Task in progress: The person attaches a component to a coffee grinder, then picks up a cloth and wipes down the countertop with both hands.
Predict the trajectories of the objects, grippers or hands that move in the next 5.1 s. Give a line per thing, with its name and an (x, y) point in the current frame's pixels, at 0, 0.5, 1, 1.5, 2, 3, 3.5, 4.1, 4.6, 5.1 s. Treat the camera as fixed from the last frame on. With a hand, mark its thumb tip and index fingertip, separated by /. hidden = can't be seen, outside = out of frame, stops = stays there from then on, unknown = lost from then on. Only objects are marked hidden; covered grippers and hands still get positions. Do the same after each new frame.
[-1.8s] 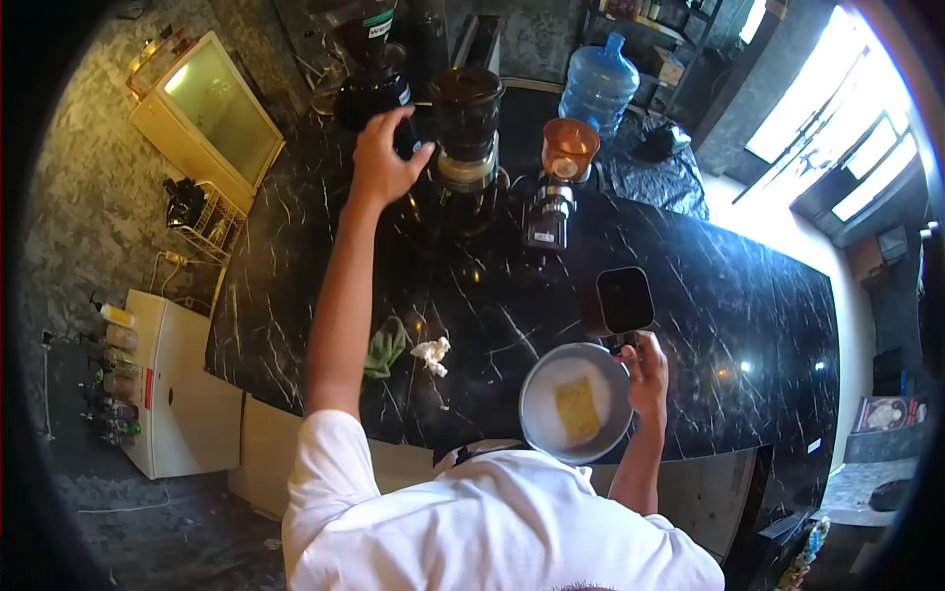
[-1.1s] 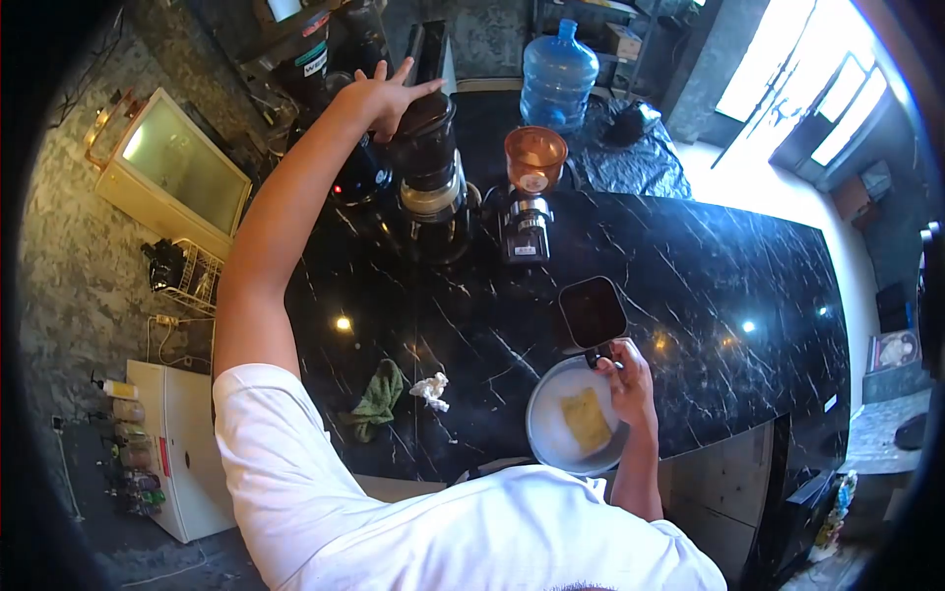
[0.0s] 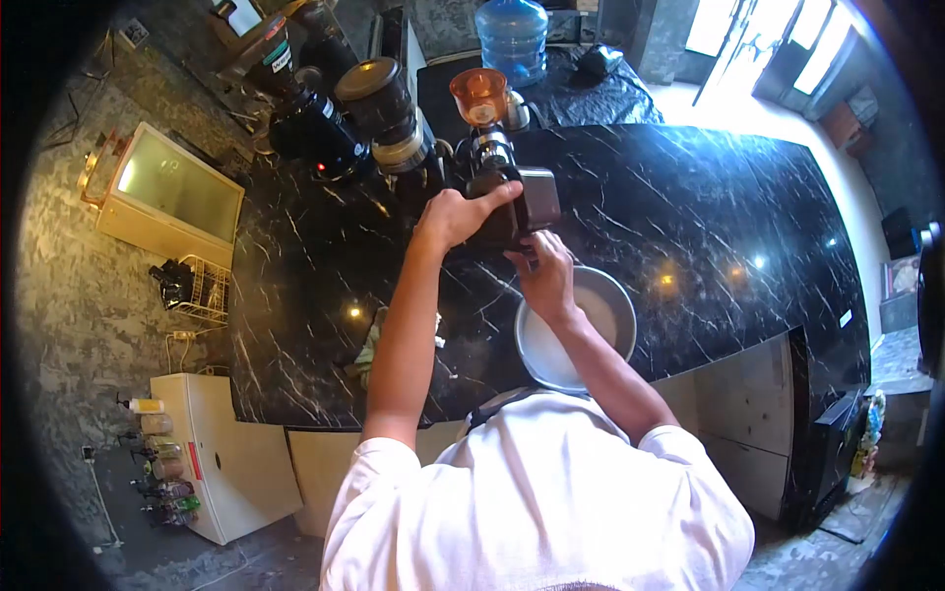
dark square grounds container: (534, 199) (521, 217) (516, 221) (497, 253) (507, 242) (503, 195) (501, 194) (501, 190) stops
dark square lid with hole: (496, 205) (479, 218) (489, 220) (491, 245) (507, 237) (503, 188) (499, 185) (500, 181) stops
left hand: (510, 188)/(469, 220) (495, 192)/(457, 232) (459, 218)/(470, 227) (469, 257)/(485, 256) (480, 241)/(494, 244) (482, 184)/(490, 198) (481, 181)/(487, 201) (481, 178)/(487, 199) (481, 179)/(486, 199) (506, 199)/(482, 169)
right hand: (514, 256)/(521, 244) (501, 276)/(508, 264) (501, 278)/(514, 265) (502, 297)/(509, 290) (532, 233)/(535, 231) (517, 176)/(518, 192) (513, 173)/(513, 191) (514, 168)/(512, 189) (514, 164)/(513, 185) (512, 159)/(514, 182)

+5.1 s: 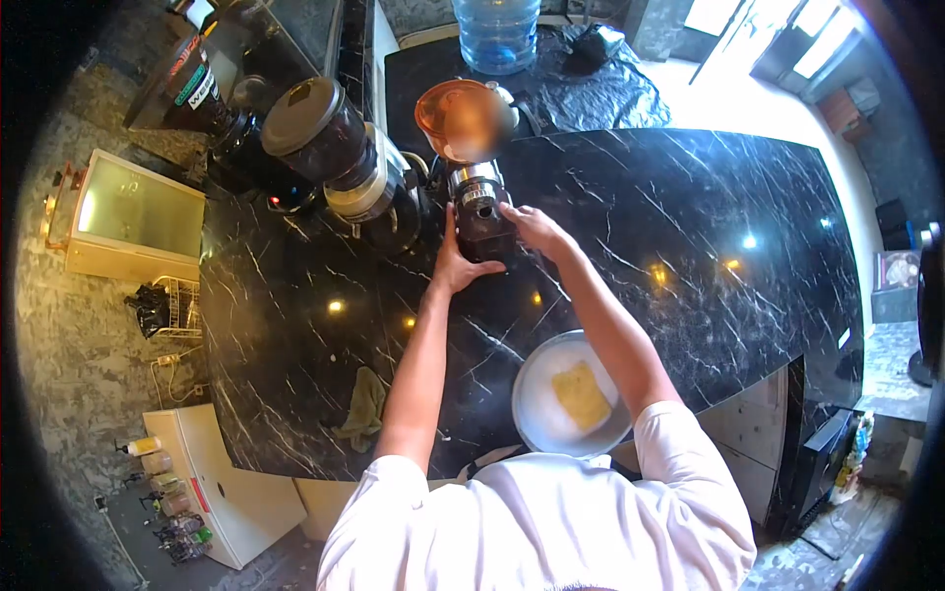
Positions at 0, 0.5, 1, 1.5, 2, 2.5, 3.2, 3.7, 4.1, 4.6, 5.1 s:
left hand: (497, 252)/(465, 208) (500, 257)/(456, 207) (501, 255)/(461, 204) (501, 259)/(463, 214) (504, 262)/(455, 212) (501, 245)/(452, 197) (498, 237)/(451, 183) (468, 306)/(455, 281) (435, 418)/(430, 403) (402, 471)/(393, 459) (419, 436)/(398, 416)
right hand: (502, 194)/(505, 221) (457, 182)/(491, 194) (458, 183)/(491, 190) (457, 181)/(492, 191) (458, 183)/(489, 190) (458, 180)/(491, 192) (455, 179)/(492, 192) (618, 244)/(606, 249) (631, 377)/(628, 376) (622, 375)/(630, 359) (594, 403)/(603, 388)

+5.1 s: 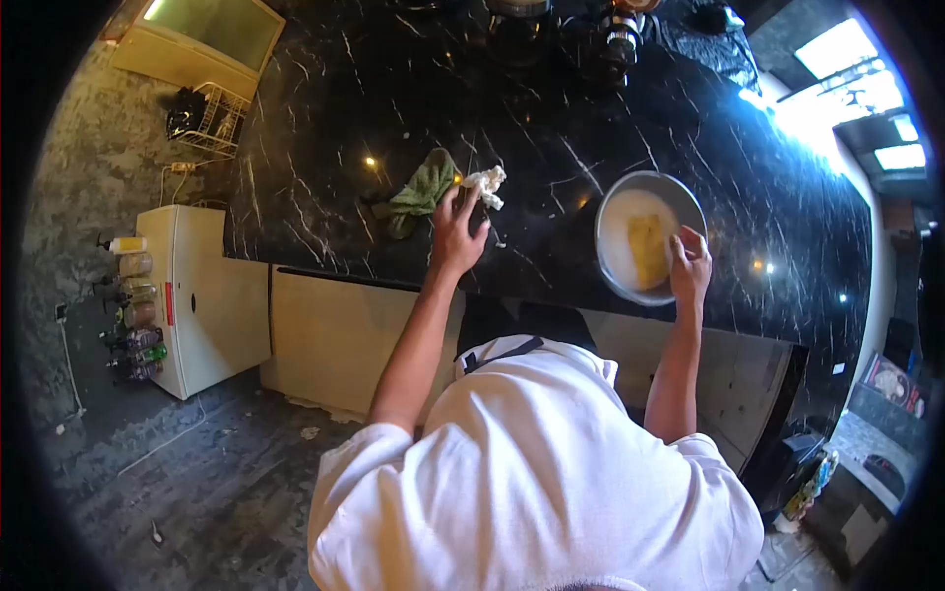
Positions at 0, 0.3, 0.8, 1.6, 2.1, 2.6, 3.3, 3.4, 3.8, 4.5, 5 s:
crumpled white tissue: (484, 185) (505, 188) (512, 265) (260, 369) (208, 303) (136, 210) (177, 111) (182, 89) (195, 45) (212, 8) outside
left hand: (484, 222)/(477, 186) (509, 225)/(516, 192) (501, 287)/(514, 273) (247, 377)/(246, 362) (196, 309)/(200, 299) (130, 219)/(127, 210) (166, 113)/(171, 111) (171, 96)/(176, 93) (185, 53)/(187, 46) (204, 13)/(206, 8) (234, 2)/(238, 3)
right hand: (673, 242)/(680, 235) (638, 261)/(645, 253) (618, 276)/(619, 263) (294, 289)/(302, 279) (204, 326)/(210, 289) (135, 199)/(143, 213) (144, 119)/(162, 116) (157, 96)/(171, 100) (209, 26)/(201, 33) outside/(212, 3) outside

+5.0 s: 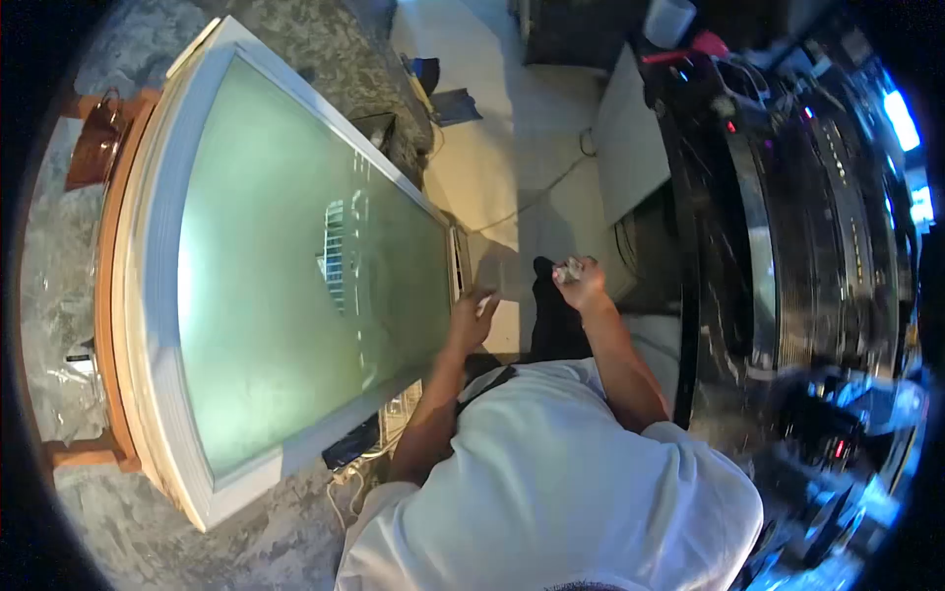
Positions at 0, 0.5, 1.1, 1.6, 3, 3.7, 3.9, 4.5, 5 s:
crumpled white tissue: (570, 270) (398, 100) hidden hidden hidden hidden hidden hidden hidden
gray bowl with yellow sponge: (818, 510) (818, 510) (818, 510) (818, 510) (818, 510) (818, 510) (818, 510) (818, 514) (800, 535)
left hand: (494, 301)/(491, 295) (454, 341)/(449, 348) (482, 484)/(480, 476) (566, 589)/(562, 587) outside (728, 586)/(730, 583) (750, 573)/(753, 571) (731, 581)/(732, 579) outside
right hand: (566, 257)/(562, 253) (439, 71)/(432, 103) (472, 395)/(473, 399) (491, 573)/(498, 567) outside (760, 586)/(760, 580) (790, 565)/(787, 556) (812, 533)/(807, 526) (800, 552)/(796, 547)

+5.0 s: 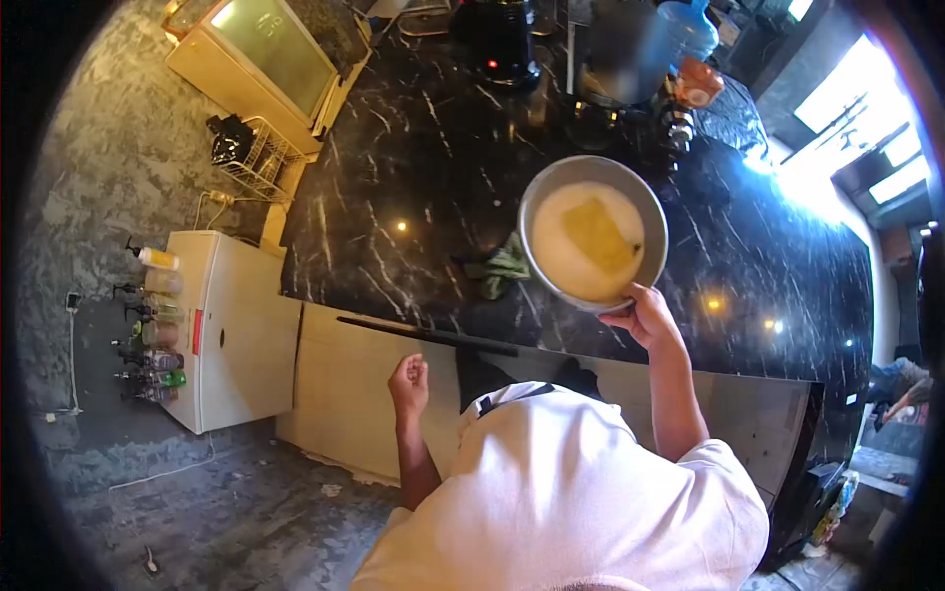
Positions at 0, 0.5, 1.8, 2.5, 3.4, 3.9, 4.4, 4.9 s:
gray bowl with yellow sponge: (592, 233) (384, 255) (358, 246) stops
green cloth: (502, 266) (502, 266) (527, 279) (510, 228) (651, 293) (610, 280) (515, 258) (675, 221)
left hand: (422, 367)/(420, 359) (342, 282)/(340, 271) (506, 257)/(515, 259) (453, 219)/(433, 215) (453, 309)/(456, 294) (420, 287)/(425, 275) (422, 311)/(420, 299) (606, 318)/(599, 304)
right hand: (617, 286)/(608, 284) (396, 274)/(400, 275) (555, 284)/(551, 281) (559, 175)/(570, 151) (625, 277)/(642, 261) (559, 249)/(585, 236) (491, 261)/(488, 231) (666, 212)/(673, 191)

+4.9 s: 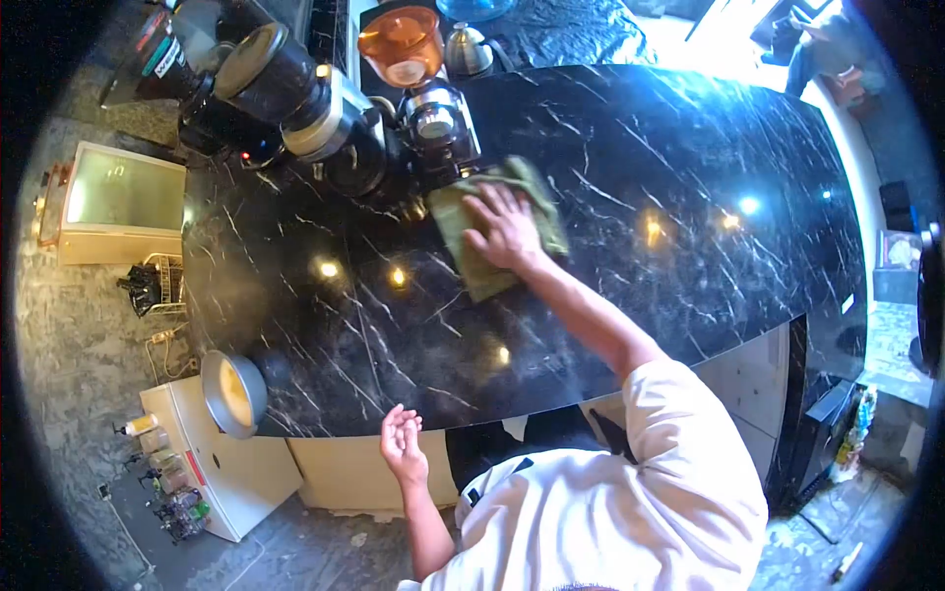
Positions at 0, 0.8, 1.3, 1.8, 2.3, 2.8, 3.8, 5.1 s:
green cloth: (498, 228) (449, 342) (375, 321) (582, 332) (400, 400) (718, 292) (573, 208) (745, 127)
left hand: (407, 423)/(398, 406) (419, 480)/(407, 466) (376, 487)/(368, 474) (338, 476)/(332, 464) (337, 473)/(329, 458) (480, 436)/(470, 418) (489, 425)/(474, 412) (525, 430)/(515, 419)
right hand: (470, 231)/(473, 195) (410, 379)/(399, 342) (360, 338)/(346, 308) (549, 317)/(573, 291) (378, 429)/(369, 398) (711, 282)/(729, 261) (543, 219)/(537, 183) (741, 105)/(756, 111)

